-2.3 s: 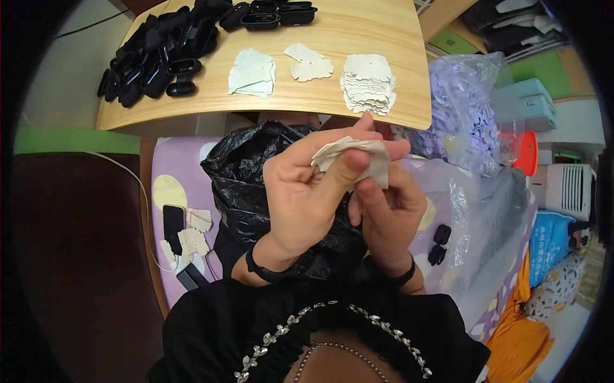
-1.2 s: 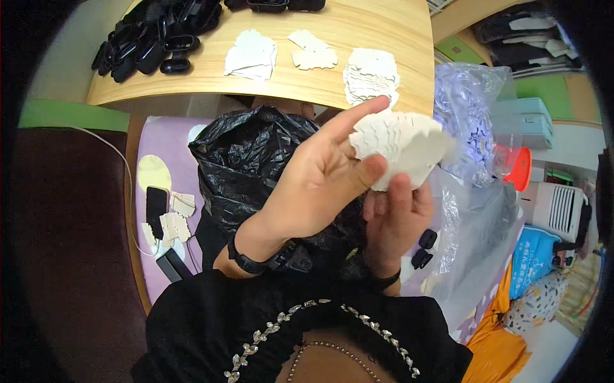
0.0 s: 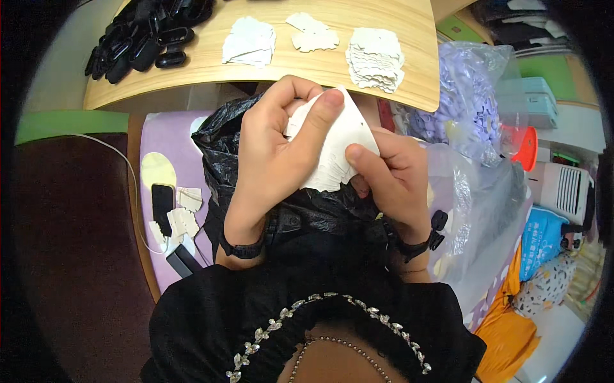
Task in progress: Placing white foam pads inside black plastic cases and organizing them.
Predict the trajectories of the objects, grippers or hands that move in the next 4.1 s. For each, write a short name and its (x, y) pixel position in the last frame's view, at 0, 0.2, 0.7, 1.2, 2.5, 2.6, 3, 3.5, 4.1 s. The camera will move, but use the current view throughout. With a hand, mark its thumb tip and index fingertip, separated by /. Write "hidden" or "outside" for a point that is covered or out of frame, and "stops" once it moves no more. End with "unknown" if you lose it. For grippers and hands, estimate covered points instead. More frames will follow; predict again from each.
bunch of white foam pads: (333, 140) (332, 138) (334, 147) (332, 136) (369, 42) (369, 42) (369, 42) (365, 46) (364, 123)
small bunch of white foam pads: (313, 34) (313, 34) (313, 34) (313, 34) (313, 34) (313, 34) (294, 48) (295, 50) (339, 132)
left hand: (339, 97)/(327, 103) (329, 97)/(320, 105) (335, 104)/(326, 110) (330, 94)/(324, 103) (290, 75)/(283, 85) (286, 76)/(281, 86) (269, 80)/(265, 91) (318, 79)/(309, 67) (320, 137)/(331, 136)
right hand: (348, 149)/(339, 151) (340, 153)/(333, 162) (355, 132)/(343, 148) (344, 149)/(337, 150) (394, 49)/(413, 50) (364, 30)/(386, 26) (295, 73)/(303, 62) (387, 23)/(381, 19) (373, 110)/(364, 82)

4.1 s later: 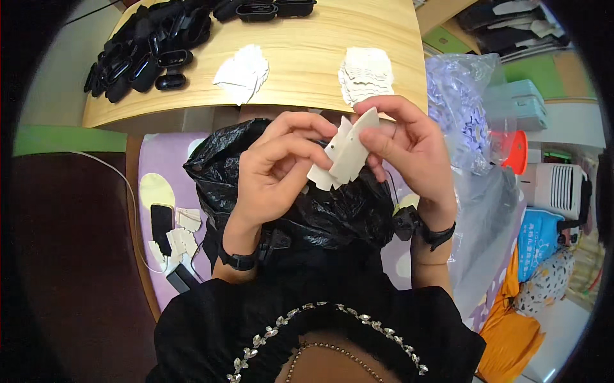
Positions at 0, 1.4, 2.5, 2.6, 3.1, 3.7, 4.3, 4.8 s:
bunch of white foam pads: (356, 146) (336, 150) (374, 138) (377, 142) (342, 142) (318, 160) (362, 101) (391, 64)
left hand: (316, 162)/(327, 161) (351, 144)/(341, 132) (353, 136)/(373, 125) (357, 150)/(370, 138) (331, 128)/(333, 128) (317, 110)/(313, 132) (270, 109)/(270, 124) (234, 107)/(233, 127)
right hand: (364, 135)/(355, 109) (340, 175)/(346, 165) (377, 163)/(366, 131) (390, 159)/(373, 128) (357, 161)/(348, 153) (329, 167)/(325, 174) (380, 101)/(375, 106) (401, 68)/(413, 64)

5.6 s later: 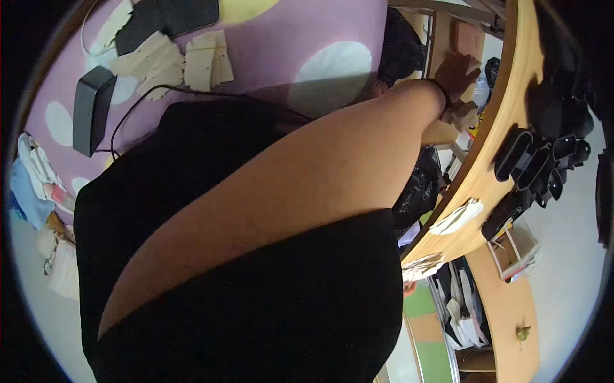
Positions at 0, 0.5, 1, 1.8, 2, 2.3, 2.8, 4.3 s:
thick stack of white foam pads: hidden hidden hidden (388, 117) (326, 238) (314, 183) (314, 124) (454, 235)
thick stack of white foam pads: hidden hidden hidden (352, 52) (322, 185) (272, 133) outside hidden
left hand: (478, 70)/(471, 65) (487, 72)/(486, 68) (475, 53)/(473, 58) (376, 15)/(389, 54) (321, 150)/(356, 139) (264, 165)/(317, 113) (222, 14)/outside (476, 229)/(458, 224)
right hand: (413, 278)/(416, 280) (407, 282)/(410, 281) (409, 277)/(409, 274) (305, 310)/(405, 334) (295, 239)/(409, 261) (271, 201)/(329, 140) (293, 131)/(320, 81) (440, 214)/(457, 207)

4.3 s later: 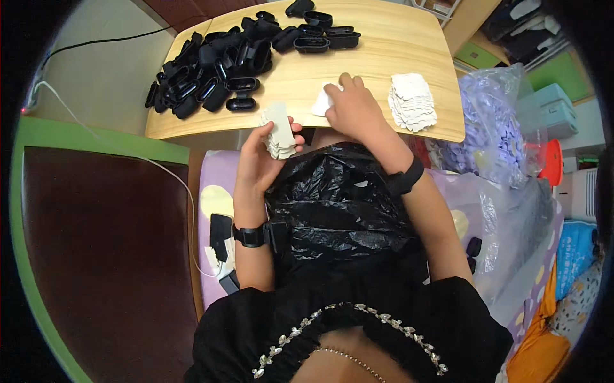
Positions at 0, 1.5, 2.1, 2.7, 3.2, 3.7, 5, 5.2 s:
thick stack of white foam pads: (279, 131) (283, 105) (277, 98) stops
bunch of white foam pads: hidden (365, 103) (324, 123) (320, 143) (315, 147) (327, 138) (326, 152) (315, 135)
left hand: (266, 123)/(291, 119) (300, 106)/(284, 85) (321, 121)/(335, 111) (328, 129)/(338, 118) (337, 136)/(337, 124) (314, 134)/(327, 127) (309, 110)/(318, 130) (292, 108)/(297, 121)
right hand: (333, 107)/(327, 93) (360, 96)/(355, 106) (332, 146)/(321, 151) (330, 165)/(323, 162) (333, 161)/(326, 158) (348, 152)/(331, 154) (337, 129)/(337, 141) (326, 113)/(332, 114)

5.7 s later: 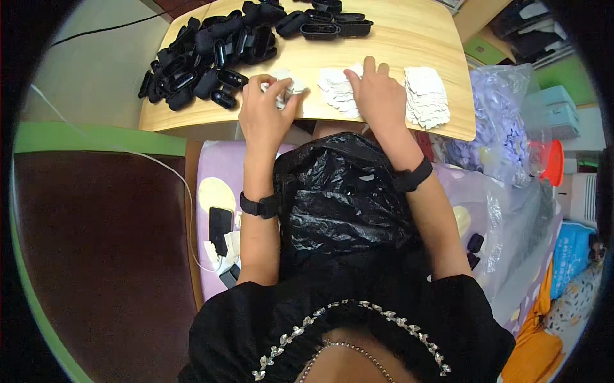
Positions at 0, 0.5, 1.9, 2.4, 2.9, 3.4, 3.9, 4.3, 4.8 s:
bunch of white foam pads: (341, 88) (359, 88) stops
bunch of white foam pads: hidden (303, 75) (385, 135) (395, 149) (393, 148) (413, 135) (397, 165) (384, 169) (375, 160)
left hand: (295, 97)/(288, 84) (302, 94)/(296, 78) (369, 118)/(379, 106) (358, 122)/(373, 118) (369, 127)/(369, 119) (379, 130)/(382, 112) (363, 142)/(345, 123) (375, 161)/(372, 130) (348, 145)/(355, 129)
right hand: (350, 73)/(370, 70) (309, 75)/(317, 84) (389, 148)/(387, 139) (383, 168)/(388, 160) (384, 164)/(381, 160) (407, 150)/(398, 142) (376, 174)/(372, 160) (380, 172)/(382, 163) (374, 172)/(380, 160)

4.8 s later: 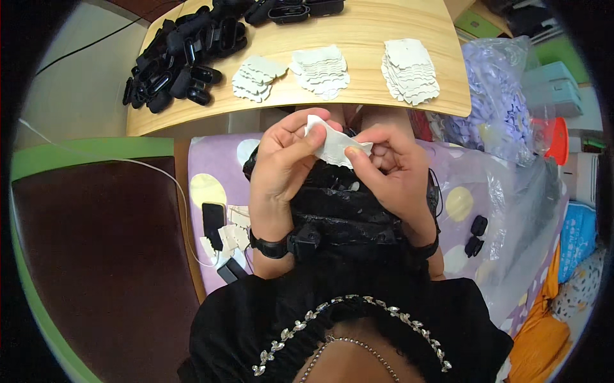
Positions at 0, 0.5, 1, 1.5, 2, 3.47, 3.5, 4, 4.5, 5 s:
bunch of white foam pads: (336, 144) (320, 114) (312, 55) (321, 64) stops
bunch of white foam pads: hidden hidden hidden hidden (265, 63) (353, 115) (349, 111) (339, 108) (338, 95) (372, 97)
left hand: (318, 129)/(327, 111) (315, 100)/(308, 92) (282, 66)/(278, 61) (267, 76)/(243, 66) (270, 78)/(250, 63) (320, 97)/(336, 83) (314, 96)/(332, 80) (358, 102)/(363, 88) (341, 85)/(337, 69) (346, 106)/(349, 79)
right hand: (351, 156)/(357, 142) (337, 121)/(341, 116) (325, 47)/(331, 53) (335, 53)/(347, 45) (275, 65)/(283, 55) (349, 137)/(348, 121) (346, 135)/(345, 120) (353, 135)/(355, 125) (349, 124)/(357, 112) (388, 121)/(384, 122)

